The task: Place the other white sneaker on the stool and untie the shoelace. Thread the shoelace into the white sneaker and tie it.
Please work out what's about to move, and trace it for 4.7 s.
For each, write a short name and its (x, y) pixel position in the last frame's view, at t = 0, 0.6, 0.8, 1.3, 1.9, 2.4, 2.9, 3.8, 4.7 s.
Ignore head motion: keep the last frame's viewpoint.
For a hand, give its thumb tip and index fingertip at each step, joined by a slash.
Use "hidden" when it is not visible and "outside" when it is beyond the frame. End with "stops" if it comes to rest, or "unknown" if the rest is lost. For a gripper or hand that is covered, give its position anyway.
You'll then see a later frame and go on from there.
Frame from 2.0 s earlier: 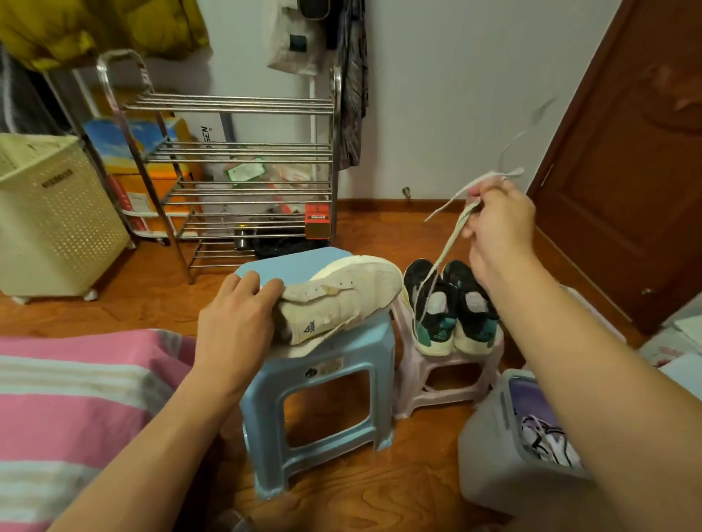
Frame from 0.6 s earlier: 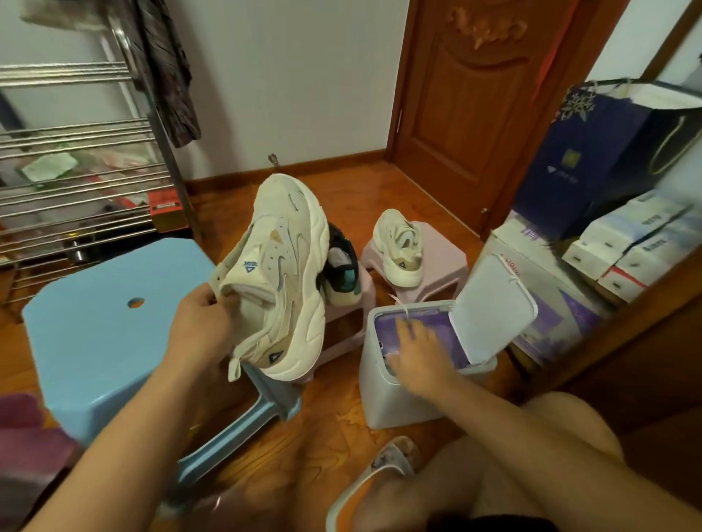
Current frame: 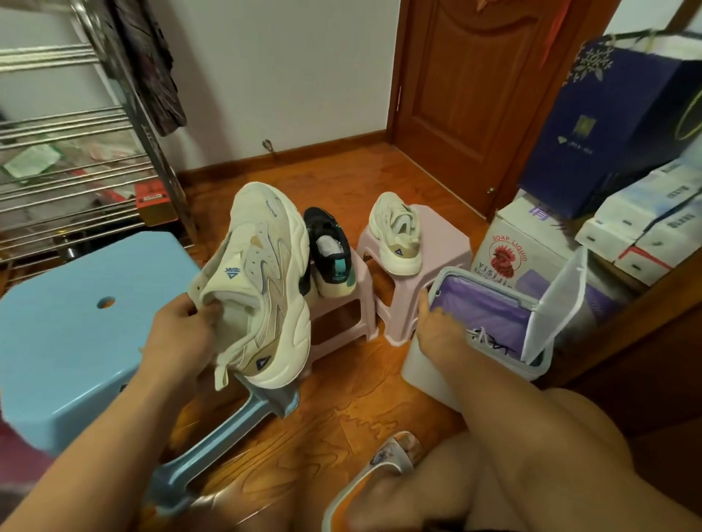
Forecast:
white sneaker with blue logo: (258, 287) (106, 292) (39, 321) stops
round off-white shoelace: hidden hidden hidden hidden hidden hidden outside (24, 264) (67, 221)
white lidded trash bin with purple liner: (483, 335) (479, 312) hidden hidden hidden hidden hidden hidden hidden
left hand: (216, 296)/(225, 293) (44, 318)/(68, 305) outside outside unknown
right hand: (429, 333)/(426, 288) (264, 244)/(266, 235) (104, 263)/(119, 249) outside outside outside outside (159, 197)/(156, 219) (126, 166)/(102, 178)

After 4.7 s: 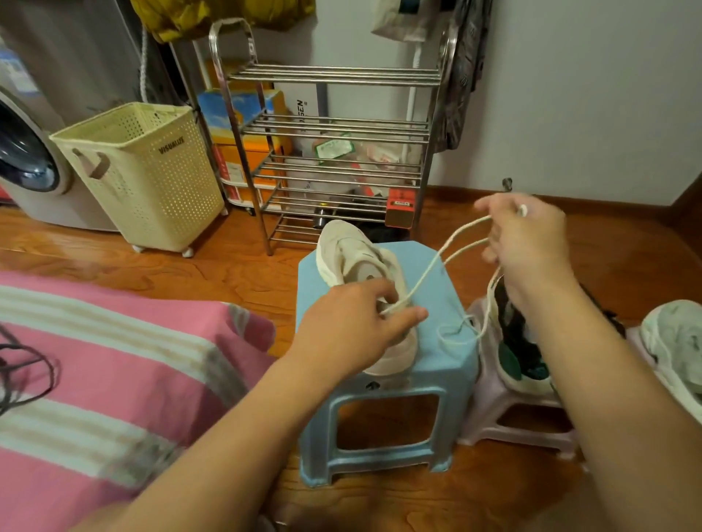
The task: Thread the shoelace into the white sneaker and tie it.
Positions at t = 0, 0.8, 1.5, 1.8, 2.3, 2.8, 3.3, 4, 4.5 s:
white sneaker with blue logo: (360, 274) (355, 346) (385, 313) stops
round off-white shoelace: (455, 243) (468, 324) (464, 312) (457, 337) (394, 364) (375, 357) (391, 450) (394, 462) (370, 466)
left hand: (426, 308)/(398, 302) (288, 277)/(308, 259) (457, 327)/(457, 290) (313, 309)/(313, 321) (383, 349)/(381, 369) (372, 353)/(354, 366) (337, 320)/(326, 333) (345, 327)/(350, 333) (335, 322)/(341, 330)
right hand: (497, 201)/(474, 206) (436, 262)/(428, 272) (455, 273)/(435, 275) (477, 339)/(457, 338) (402, 299)/(373, 333) (448, 276)/(420, 291) (430, 302)/(416, 309) (403, 328)/(404, 333) (398, 333)/(405, 341)

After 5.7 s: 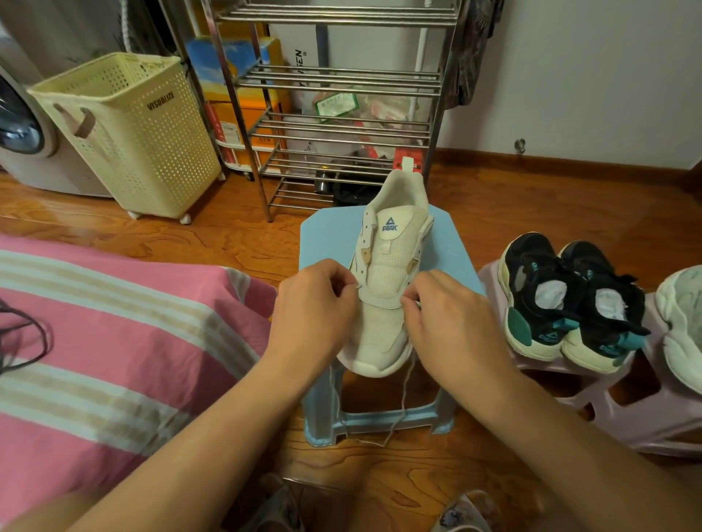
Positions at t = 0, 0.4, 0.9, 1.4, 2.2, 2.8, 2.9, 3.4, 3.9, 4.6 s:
white sneaker with blue logo: (386, 274) (391, 271) (381, 272) (378, 275) (379, 268) (386, 260) (386, 262) (391, 267) stops
round off-white shoelace: (393, 430) (387, 437) (385, 437) (379, 437) (369, 444) (376, 435) (374, 437) (383, 433) (416, 379) (419, 381)
left hand: (348, 281)/(355, 283) (360, 276)/(376, 270) (356, 288)/(362, 278) (357, 286)/(365, 270) (353, 280)/(366, 257) (371, 262)/(361, 275) (371, 262)/(359, 273) (375, 259)/(370, 255) (369, 221)/(367, 230) (388, 240)/(390, 243)
right hand: (404, 298)/(412, 303) (401, 293)/(408, 296) (398, 301)/(411, 286) (410, 306)/(403, 294) (392, 288)/(404, 285) (385, 273)/(404, 288) (389, 279)/(408, 288) (388, 252)/(393, 259) (420, 206)/(420, 226) (396, 236)/(394, 239)

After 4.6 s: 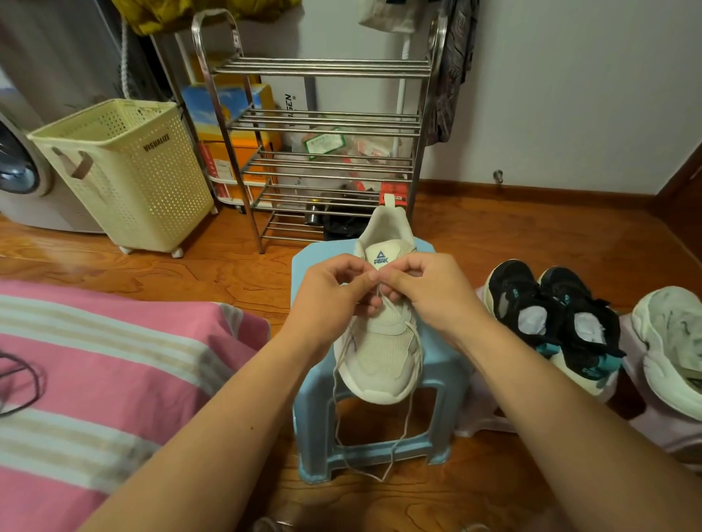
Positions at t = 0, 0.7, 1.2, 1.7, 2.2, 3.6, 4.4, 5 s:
white sneaker with blue logo: (382, 309) (382, 309) (373, 294) (401, 299) (372, 312) (383, 307) (376, 314) (373, 318)
round off-white shoelace: (408, 411) (405, 412) (393, 393) (354, 365) (322, 316) (354, 285) (363, 280) (350, 288)
left hand: (374, 276)/(376, 278) (358, 283)/(379, 273) (397, 341)/(351, 256) (369, 335)/(366, 260) (261, 344)/(267, 339) (359, 335)/(331, 294) (347, 337)/(326, 306) (346, 336)/(323, 303)
right hand: (381, 272)/(379, 275) (373, 283)/(374, 278) (373, 254)/(368, 255) (429, 220)/(424, 233) (387, 240)/(385, 250) (360, 235)/(367, 248) (367, 307)/(351, 294) (354, 301)/(354, 296)

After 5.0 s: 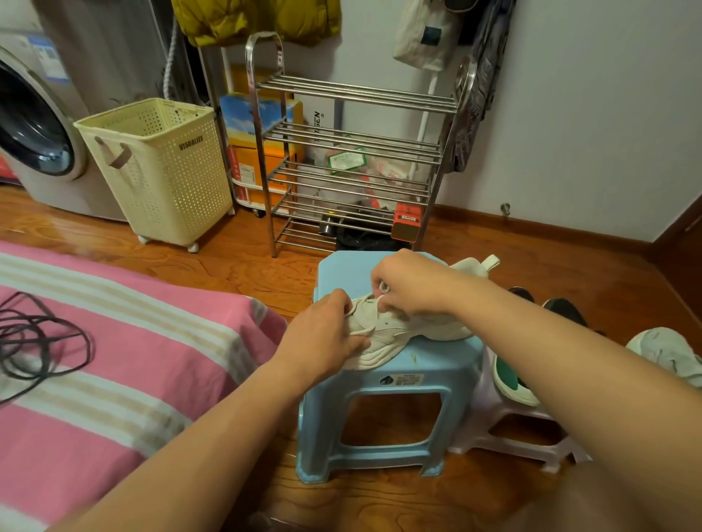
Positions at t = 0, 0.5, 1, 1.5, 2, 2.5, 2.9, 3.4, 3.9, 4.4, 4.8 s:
white sneaker with blue logo: (404, 320) (412, 307) (405, 302) stops
round off-white shoelace: (378, 294) (414, 268) (444, 277) (459, 357) (445, 324) (407, 325) (406, 333) (402, 328) (396, 344) (436, 399) (401, 383)
left hand: (371, 337)/(351, 305) (367, 338)/(349, 304) (418, 363)/(380, 338) (407, 360)/(412, 328) (432, 316)/(427, 285) (418, 317)/(399, 309) (365, 322)/(368, 315) (414, 342)/(401, 332) (363, 329)/(359, 312) (393, 357)/(395, 351) (410, 341)/(417, 357)
right hand: (380, 306)/(382, 301) (434, 244)/(441, 245) (432, 233)/(424, 235) (457, 309)/(436, 334) (480, 231)/(409, 259) (407, 257)/(372, 264) (406, 303)/(389, 272) (406, 303)/(388, 270) (430, 290)/(407, 273) (421, 290)/(396, 275) (395, 286)/(384, 267)

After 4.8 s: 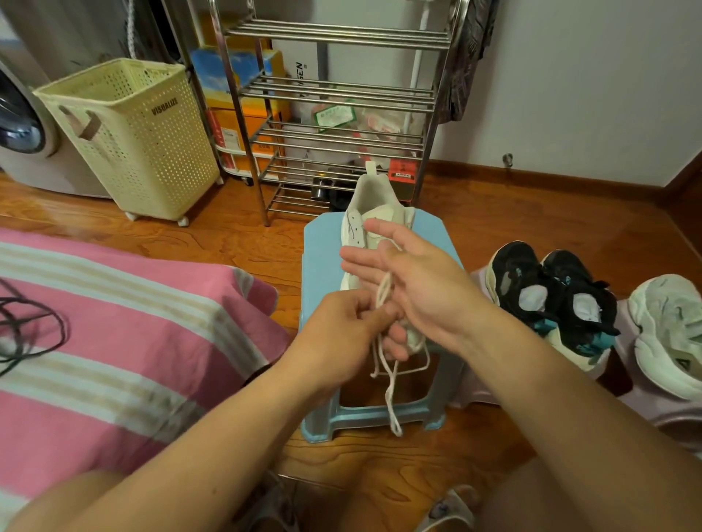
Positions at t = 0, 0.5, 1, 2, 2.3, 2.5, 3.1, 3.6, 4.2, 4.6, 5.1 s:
white sneaker with blue logo: (375, 258) (375, 258) (375, 258) (375, 258) (375, 258) (375, 258) (375, 258) (375, 258) (362, 247) (365, 247) (371, 258)
round off-white shoelace: (385, 346) (374, 350) (405, 346) (380, 350) (385, 349) (386, 322) (382, 314) (376, 321) (358, 339) (349, 329) (364, 305)
left hand: (394, 302)/(402, 318) (364, 258)/(389, 256) (357, 271)/(377, 297) (369, 272)/(389, 250) (232, 285)/(240, 245) (225, 245)/(239, 233) (353, 254)/(366, 272) (332, 242)/(340, 258) (362, 278)/(368, 282) (358, 273)/(361, 284) (353, 273)/(358, 279)
right hand: (375, 243)/(363, 224) (358, 301)/(352, 311) (513, 204)/(503, 200) (367, 297)/(356, 307) (462, 256)/(460, 263) (506, 278)/(503, 298) (436, 258)/(429, 262) (395, 257)/(392, 257) (373, 263)/(378, 272) (374, 260)/(377, 267) (386, 251)/(373, 248)

